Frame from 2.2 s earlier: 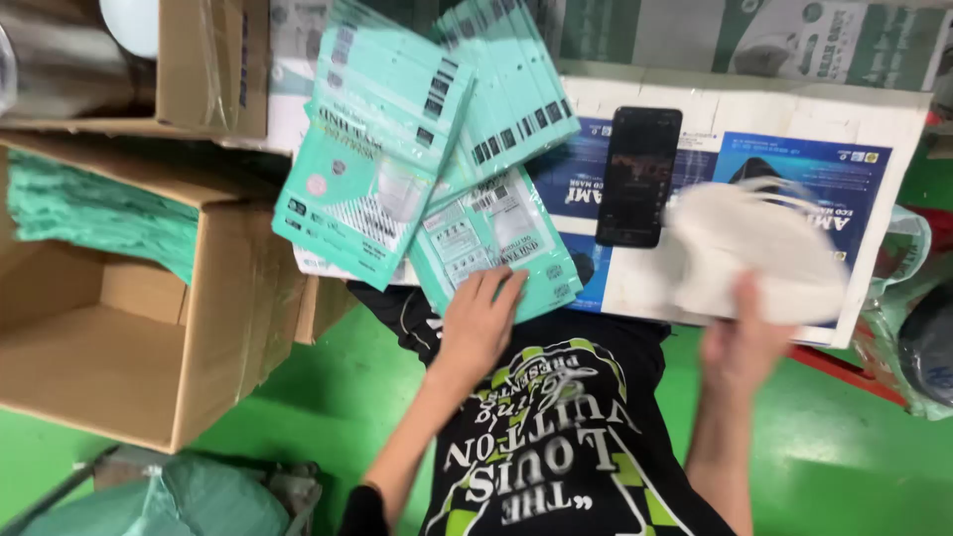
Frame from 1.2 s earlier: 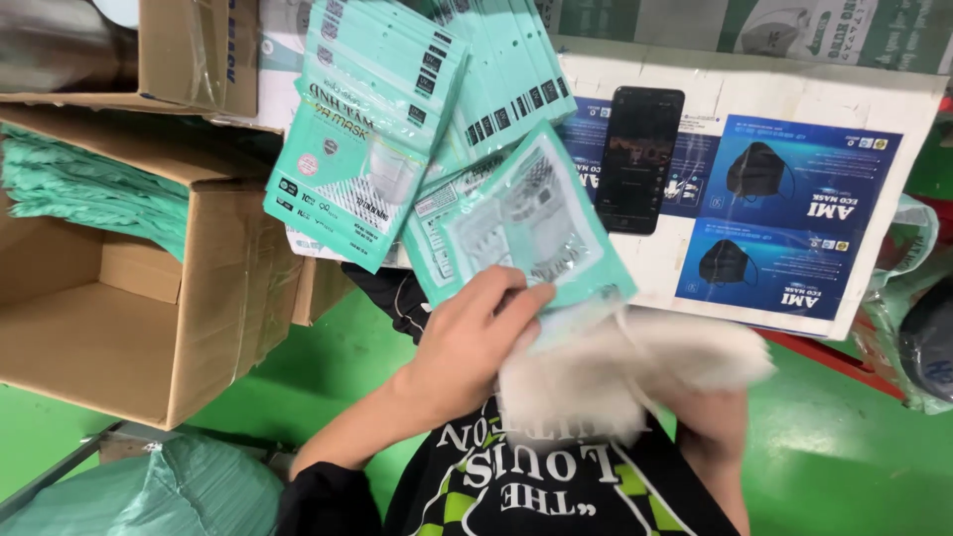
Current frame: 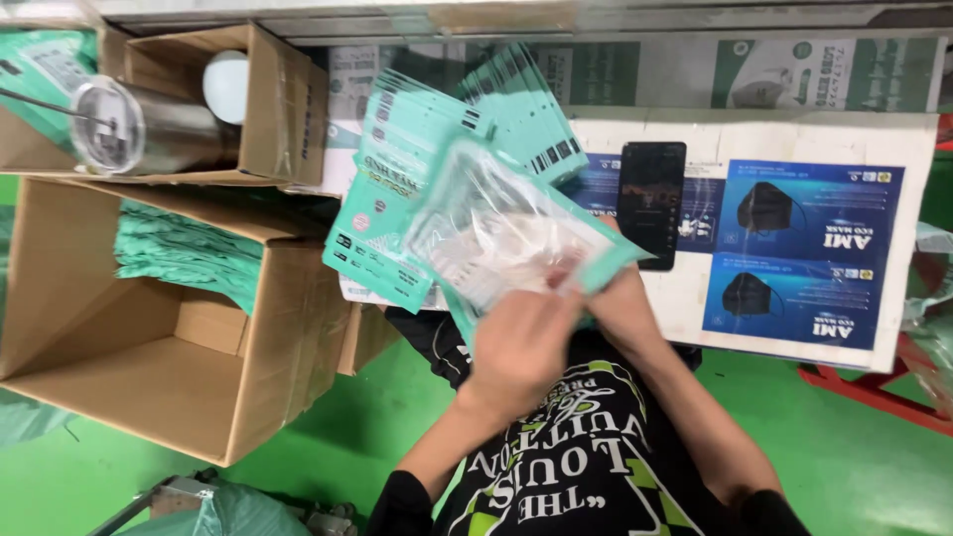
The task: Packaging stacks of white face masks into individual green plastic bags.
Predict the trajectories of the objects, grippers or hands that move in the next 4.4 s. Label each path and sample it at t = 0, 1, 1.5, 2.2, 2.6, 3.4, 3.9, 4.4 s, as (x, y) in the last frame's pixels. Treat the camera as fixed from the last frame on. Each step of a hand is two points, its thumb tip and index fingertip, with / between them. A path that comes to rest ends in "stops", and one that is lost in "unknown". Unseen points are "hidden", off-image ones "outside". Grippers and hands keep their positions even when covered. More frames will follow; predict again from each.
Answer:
stack of white face masks: (514, 253) hidden hidden (546, 319) (454, 42) outside stops
green plastic mask bag: (514, 235) (611, 320) (618, 335) (570, 301) outside outside stops
stack of white face masks: hidden hidden hidden hidden outside (518, 82) (518, 242) (498, 304)
left hand: (561, 318)/(578, 287) (575, 325)/(583, 316) (575, 346)/(591, 331) (461, 289)/(465, 281) outside (528, 154)/(523, 115) (540, 281)/(526, 241) (514, 315)/(497, 267)
right hand: (553, 282)/(570, 233) (618, 331)/(635, 321) (615, 337)/(631, 319) (621, 306)/(644, 266) outside (558, 207)/(554, 128) (566, 255)/(628, 178) (553, 309)/(536, 240)

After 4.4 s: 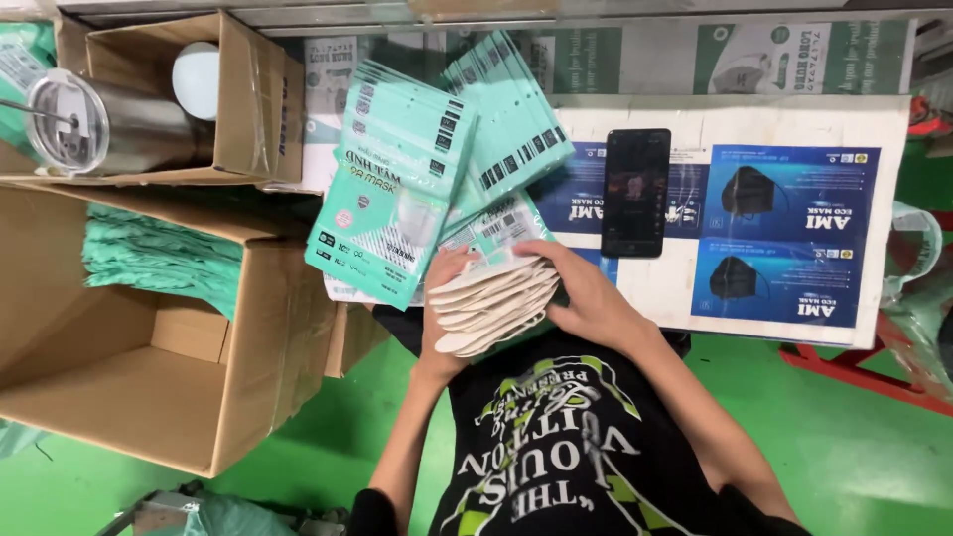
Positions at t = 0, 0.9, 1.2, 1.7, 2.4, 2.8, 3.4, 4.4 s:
stack of white face masks: (491, 302) (661, 213) (757, 243) (636, 326) (598, 270) (566, 301) (533, 266) hidden
green plastic mask bag: (503, 246) (503, 246) (501, 266) (502, 259) (471, 276) (476, 243) (547, 274) (640, 319)
left hand: (506, 314)/(487, 266) (538, 304)/(531, 281) (498, 327)/(509, 291) (505, 311)/(515, 287) (533, 304)/(527, 274) (538, 321)/(544, 294) (570, 334)/(573, 308) (575, 343)/(587, 326)
right hand: (544, 306)/(526, 237) (648, 257)/(662, 227) (739, 269)/(798, 233) (652, 350)/(664, 311) (588, 295)/(589, 263) (568, 309)/(566, 259) (580, 308)/(576, 272) (600, 341)/(635, 333)

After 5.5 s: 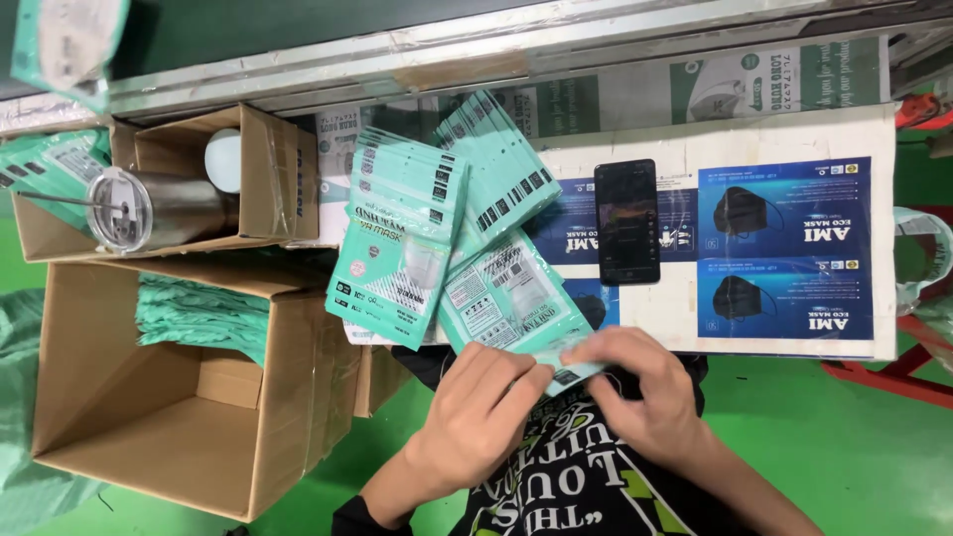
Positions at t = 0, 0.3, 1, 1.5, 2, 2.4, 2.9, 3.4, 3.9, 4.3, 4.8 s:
stack of white face masks: hidden hidden (464, 268) outside outside hidden hidden hidden hidden hidden hidden
green plastic mask bag: (563, 366) (548, 372) (465, 267) outside outside hidden hidden hidden hidden hidden hidden
stack of white face masks: hidden hidden outside outside outside (470, 322) (461, 327) (618, 265) (659, 301) (650, 313) (626, 320)
green plastic mask bag: (509, 298) (509, 298) (509, 298) (509, 298) (509, 298) (509, 298) (509, 298) (509, 298) (478, 281) stops
left hand: (525, 397)/(541, 364) (503, 384)/(511, 362) (432, 283)/(415, 238) outside (398, 56)/(349, 1) (492, 337)/(445, 276) (478, 327)/(449, 276) (538, 339)/(529, 314) (500, 365)/(509, 323) (488, 360)/(505, 321) (490, 356)/(506, 324)
right hand: (585, 368)/(605, 350) (581, 360)/(598, 343) (563, 219)/(587, 168) outside (471, 54)/outside (526, 335)/(503, 265) (511, 314)/(493, 268) (624, 283)/(645, 248) (662, 317)/(684, 278) (656, 330)/(669, 297) (639, 338)/(649, 299)

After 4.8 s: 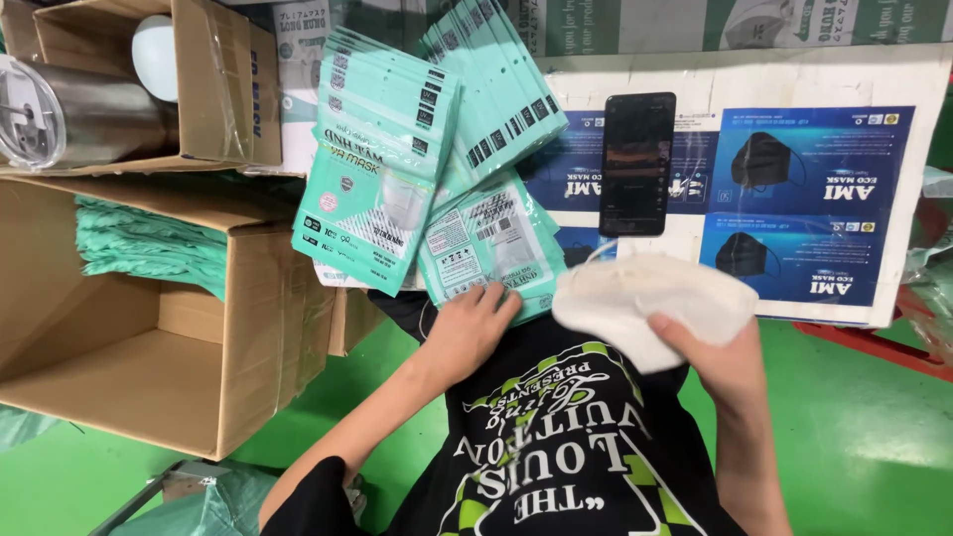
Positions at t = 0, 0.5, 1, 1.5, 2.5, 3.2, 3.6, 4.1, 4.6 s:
stack of white face masks: (652, 305) (680, 325) (655, 315) (632, 290) (531, 274) (521, 225) (522, 230) (564, 296) hidden
green plastic mask bag: (491, 250) (501, 250) (554, 259) (564, 297) (552, 260) (569, 237) (567, 257) (642, 332) (786, 474)
left hand: (492, 326)/(512, 293) (481, 323)/(511, 294) (540, 302)/(547, 269) (558, 294)/(555, 270) (535, 315)/(552, 286) (549, 308)/(569, 280) (556, 296)/(570, 272) (554, 261)/(558, 226) (560, 356)/(574, 336)
right hand: (661, 322)/(675, 279) (690, 344)/(708, 290) (656, 323)/(672, 281) (613, 294)/(623, 257) (548, 284)/(551, 236) (572, 247)/(587, 238) (579, 236)/(590, 221) (591, 258)/(581, 231) (604, 339)/(616, 320)

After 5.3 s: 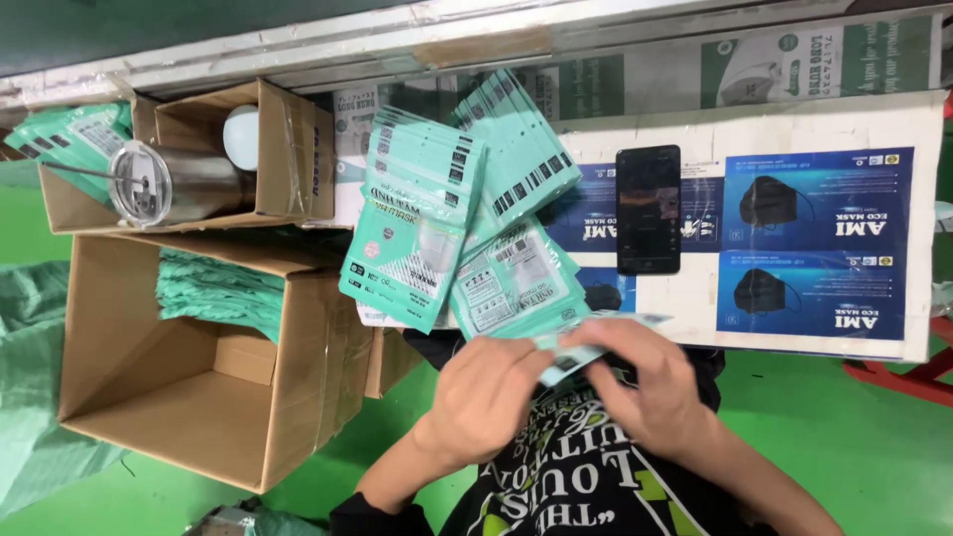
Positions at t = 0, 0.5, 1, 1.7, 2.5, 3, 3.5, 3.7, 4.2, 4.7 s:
stack of white face masks: hidden (523, 357) (485, 339) (479, 332) (473, 324) outside outside outside hidden hidden
green plastic mask bag: (578, 345) (528, 342) (489, 332) (544, 341) (471, 315) outside outside outside hidden hidden
stack of white face masks: hidden hidden hidden hidden outside outside outside outside (473, 330) (494, 309)
left hand: (532, 373)/(544, 348) (477, 349)/(486, 325) (415, 335)/(415, 310) (508, 355)/(507, 339) (421, 347)/(417, 329) (107, 28)/(80, 12) outside (255, 57)/(161, 31) (491, 338)/(462, 288) (522, 346)/(476, 273)
right hand: (583, 361)/(598, 338) (572, 327)/(579, 296) (573, 315)/(578, 289) (569, 349)/(581, 332) (540, 259)/(578, 211) (598, 174)/(607, 119) (765, 246)/(773, 221) (663, 253)/(696, 199) (531, 315)/(555, 227) (526, 328)/(517, 256)

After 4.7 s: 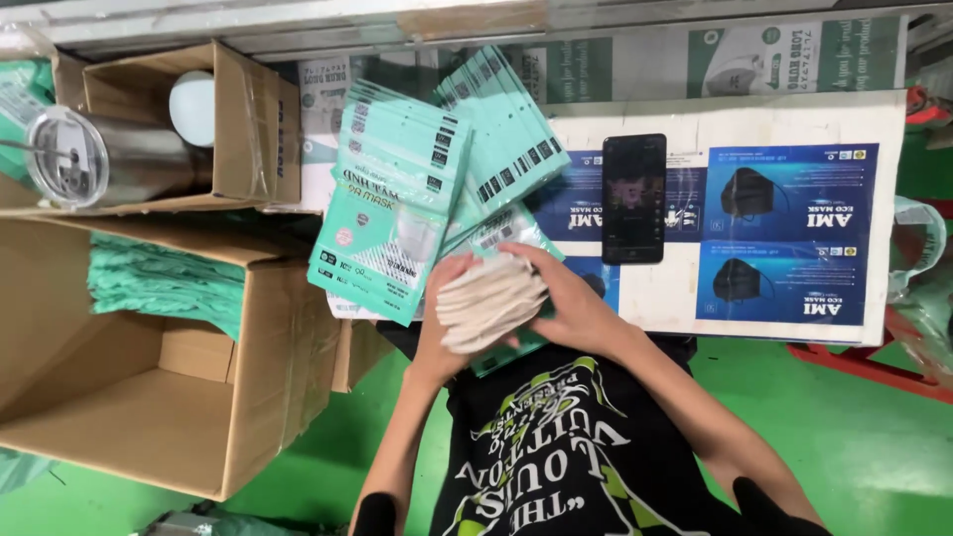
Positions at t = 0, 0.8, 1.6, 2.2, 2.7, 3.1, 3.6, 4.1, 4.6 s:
stack of white face masks: (488, 302) (596, 263) (675, 325) (605, 283) (556, 284) (504, 242) (559, 328) (548, 341) (536, 354)
green plastic mask bag: (506, 253) (506, 253) (495, 256) (480, 277) (502, 237) (512, 229) (549, 314) (567, 360) (543, 331)
left hand: (512, 339)/(466, 264) (553, 337)/(539, 305) (501, 321)/(516, 288) (531, 313)/(523, 282) (522, 306)/(529, 281) (547, 312)/(563, 279) (538, 330)/(540, 300) (559, 375)/(576, 356) (485, 358)/(496, 338)
right hand: (517, 320)/(510, 247) (598, 295)/(602, 269) (693, 344)/(719, 295) (590, 312)/(592, 276) (557, 294)/(558, 263) (532, 276)/(532, 248) (581, 326)/(563, 302) (597, 355)/(614, 355) (569, 322)/(590, 287)

